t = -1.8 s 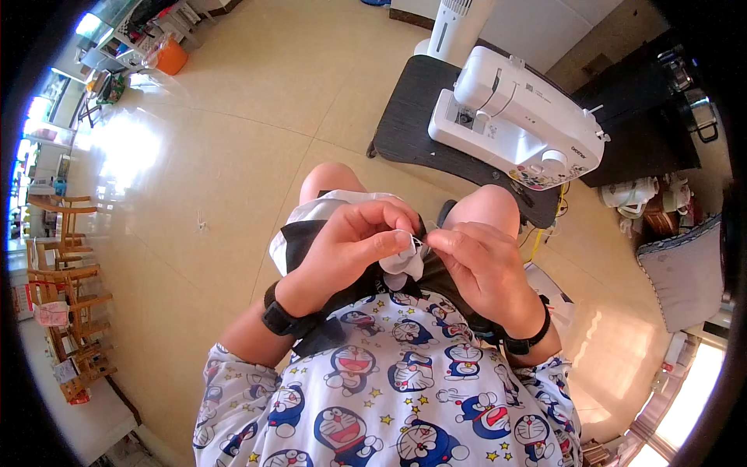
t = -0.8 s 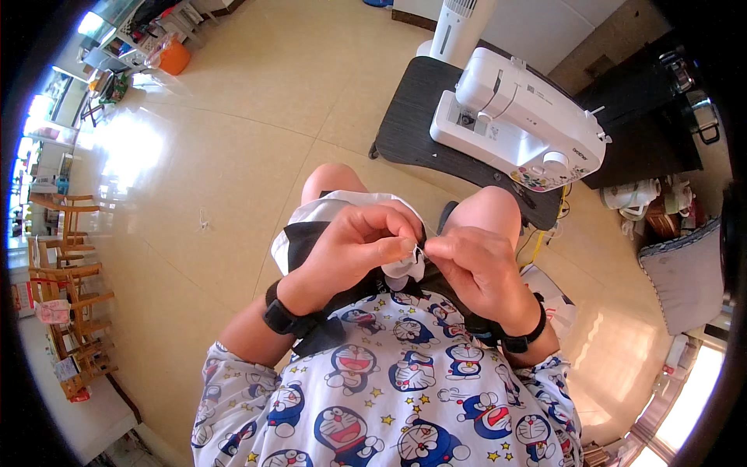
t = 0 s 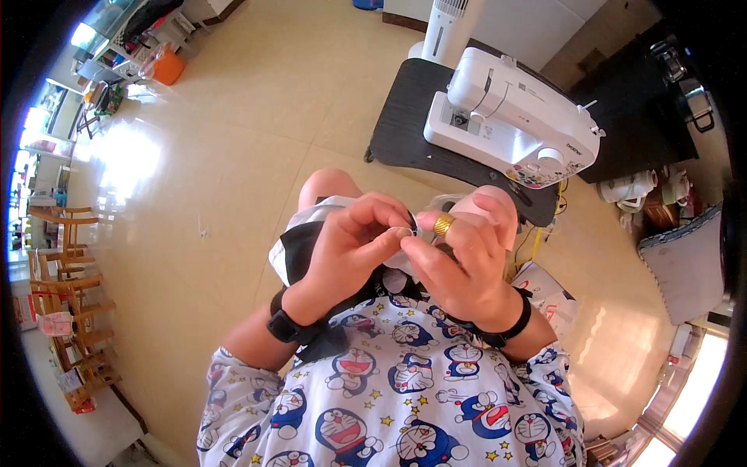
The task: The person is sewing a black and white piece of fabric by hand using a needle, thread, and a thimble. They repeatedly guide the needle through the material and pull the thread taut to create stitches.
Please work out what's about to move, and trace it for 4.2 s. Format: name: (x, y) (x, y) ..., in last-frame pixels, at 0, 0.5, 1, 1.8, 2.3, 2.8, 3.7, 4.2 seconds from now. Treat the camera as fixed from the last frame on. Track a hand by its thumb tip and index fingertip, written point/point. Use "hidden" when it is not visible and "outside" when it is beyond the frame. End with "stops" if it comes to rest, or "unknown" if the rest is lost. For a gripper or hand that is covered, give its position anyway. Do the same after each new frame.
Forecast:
black and white fabric: (308, 241) (306, 242) (367, 258) (363, 254) (359, 253) (357, 253) (367, 258) (367, 269)
sewing needle with white thread: (413, 233) (414, 296) (580, 297) (627, 304) (619, 300) (614, 300) (595, 255) (405, 221)
left hand: (402, 232)/(402, 229) (399, 226)/(400, 224) (371, 205)/(372, 206) (353, 200)/(353, 200) (350, 204)/(349, 200) (349, 202)/(347, 197) (372, 211)/(373, 208) (384, 226)/(382, 222)
right hand: (418, 246)/(418, 239) (430, 298)/(422, 304) (598, 291)/(595, 286) (645, 310)/(645, 305) (637, 305)/(637, 299) (634, 304)/(632, 297) (590, 266)/(589, 256) (409, 236)/(410, 218)

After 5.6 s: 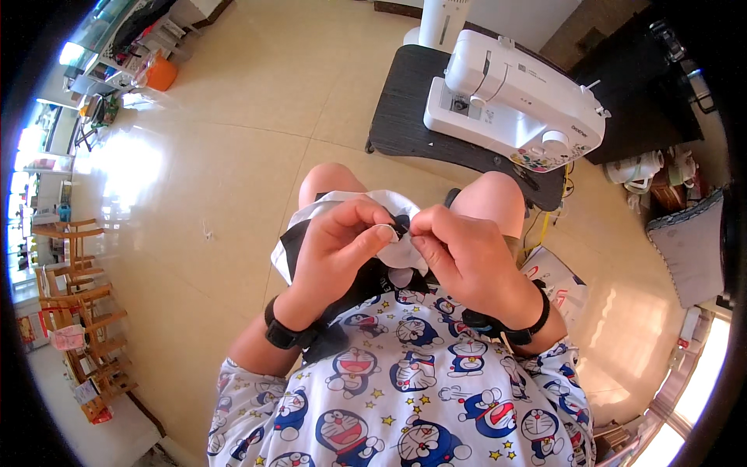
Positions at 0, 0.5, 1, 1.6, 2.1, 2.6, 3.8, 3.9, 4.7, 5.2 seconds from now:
black and white fabric: (371, 266) (372, 266) (371, 269) (370, 270) (327, 216) (315, 218) (372, 258) stops
sewing needle with white thread: (404, 231) (401, 231) (403, 236) (403, 244) (407, 247) (411, 243) (626, 281) (664, 285) (711, 293) (712, 302)
left hand: (388, 230)/(386, 228) (386, 228)/(386, 225) (386, 232)/(386, 232) (387, 238)/(390, 237) (394, 241)/(395, 248) (399, 239)/(400, 244) (385, 212)/(389, 207) (384, 208)/(388, 204) (377, 208)/(380, 206) (376, 210)/(379, 207)
right hand: (420, 238)/(424, 229) (424, 240)/(418, 224) (427, 237)/(421, 228) (421, 240)/(418, 234) (425, 253)/(419, 248) (424, 247)/(418, 235) (635, 287)/(634, 271) (673, 296)/(670, 293) (712, 308)/(710, 310) (714, 313)/(711, 317)

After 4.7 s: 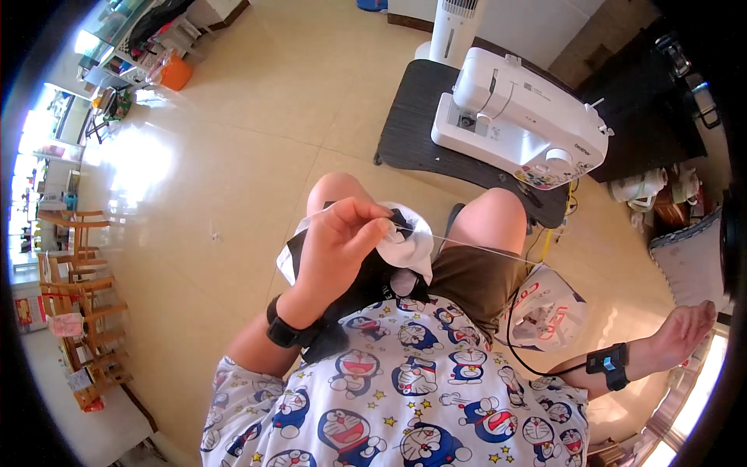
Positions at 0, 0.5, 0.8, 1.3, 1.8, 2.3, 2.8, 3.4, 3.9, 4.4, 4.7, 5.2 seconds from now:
black and white fabric: (376, 264) (375, 263) (370, 261) (379, 262) (377, 265) (377, 269) (376, 273) (376, 274) (376, 275) (376, 275) (309, 238) (315, 241)
sewing needle with white thread: (708, 308) (710, 317) (706, 311) (455, 247) (405, 239) (404, 242) (407, 246) (408, 245) (407, 248) (410, 248) (421, 246) (439, 223)
left hand: (381, 218)/(384, 216) (380, 220)/(383, 218) (372, 217)/(379, 214) (383, 229)/(389, 220) (386, 230)/(387, 222) (387, 233)/(382, 216) stops
right hand: (710, 323)/(707, 325) (712, 328)/(708, 333) (710, 322)/(707, 325) (477, 255)/(473, 241) (429, 246)/(424, 234) (427, 247)/(422, 238) (433, 249)/(420, 242) (429, 248)/(419, 240) (438, 254)/(420, 244) (440, 253)/(423, 244) (450, 249)/(435, 239) (446, 227)/(443, 223)

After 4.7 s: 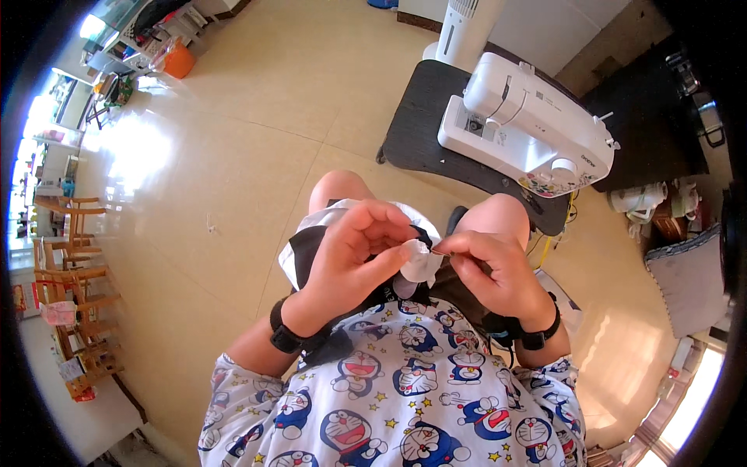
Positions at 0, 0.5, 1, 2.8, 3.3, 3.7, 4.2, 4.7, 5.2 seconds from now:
black and white fabric: (317, 241) (322, 242) (318, 247) (313, 246) (392, 266) (398, 259) (386, 255) (381, 252) (376, 280)
sewing needle with white thread: (431, 252) (449, 230) hidden hidden hidden hidden hidden hidden hidden
left hand: (405, 247)/(403, 221) (409, 248)/(422, 211) (406, 241)/(423, 201) (392, 241)/(391, 242) (409, 219)/(407, 208) (412, 216)/(415, 222) (393, 205)/(405, 214) (381, 198)/(404, 207) (394, 236)/(399, 237)
right hand: (459, 257)/(445, 246) (456, 234)/(453, 230) (454, 241)/(457, 213) (415, 245)/(425, 229) (432, 232)/(441, 216) (458, 211)/(446, 211) (451, 224)/(440, 222) (449, 223)/(440, 227) (433, 246)/(427, 231)

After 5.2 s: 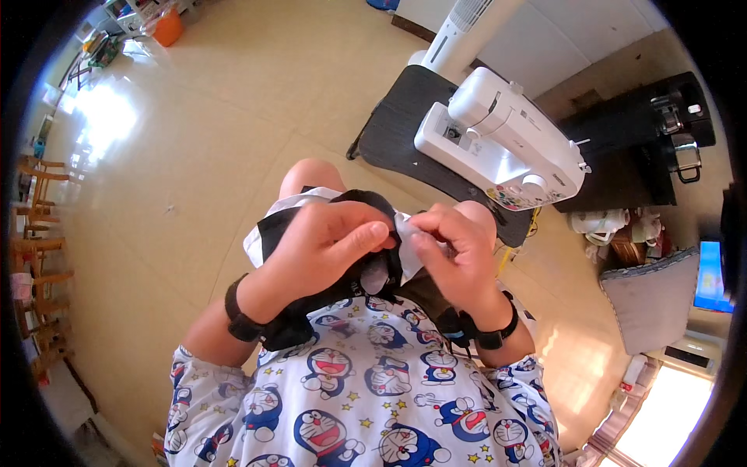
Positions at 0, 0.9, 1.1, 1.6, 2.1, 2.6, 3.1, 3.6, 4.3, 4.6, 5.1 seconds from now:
black and white fabric: (356, 269) (344, 273) (345, 275) (350, 264) (343, 267) (342, 269) (344, 276) (344, 278) (345, 279) (346, 279) (350, 212)
sewing needle with white thread: hidden hidden hidden (393, 227) (379, 239) (376, 241) (380, 250) (384, 253) stops
left hand: (380, 224)/(381, 228) (378, 227)/(381, 228) (380, 233)/(380, 229) (364, 233)/(367, 230) (359, 239)/(363, 236) (355, 242)/(361, 238) (362, 255)/(367, 247) (365, 257)/(372, 249) (366, 259)/(373, 250) (367, 261)/(373, 252) (370, 263)/(375, 257)
right hand: (418, 239)/(412, 223) (400, 242)/(403, 223) (394, 241)/(398, 224) (404, 232)/(404, 223) (406, 256)/(401, 241) (407, 260)/(397, 240) (420, 264)/(404, 248) (423, 261)/(405, 249) stops

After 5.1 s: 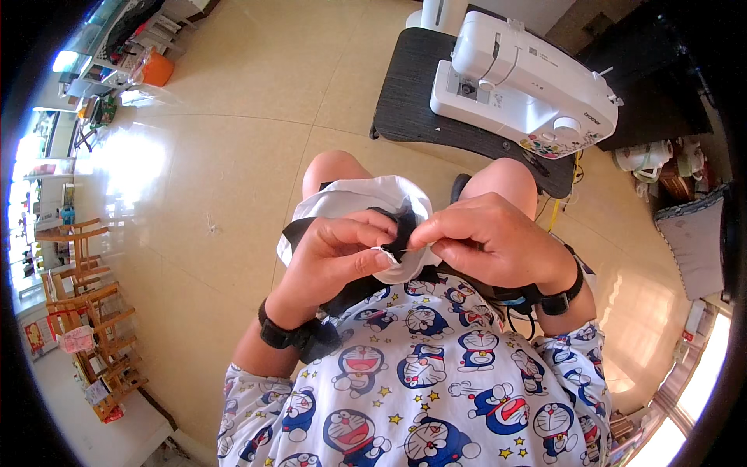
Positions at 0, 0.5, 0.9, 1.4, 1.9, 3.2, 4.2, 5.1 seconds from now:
black and white fabric: (356, 208) (350, 207) (349, 208) (348, 208) (340, 211) (335, 212) (306, 230) (370, 262)
sewing needle with white thread: (402, 250) (404, 251) (411, 257) (413, 261) (416, 261) (427, 262) (416, 233) (657, 221)
left hand: (387, 257)/(393, 249) (388, 253)/(393, 247) (393, 257)/(398, 253) (401, 262)/(402, 258) (402, 261)/(402, 258) (405, 272)/(403, 270) (407, 238)/(405, 239) (389, 221)/(387, 219)
right hand: (443, 245)/(421, 242) (440, 244)/(419, 242) (449, 249)/(428, 246) (447, 256)/(427, 254) (459, 256)/(433, 253) (447, 254)/(431, 256) (424, 242)/(422, 221) (669, 224)/(662, 218)

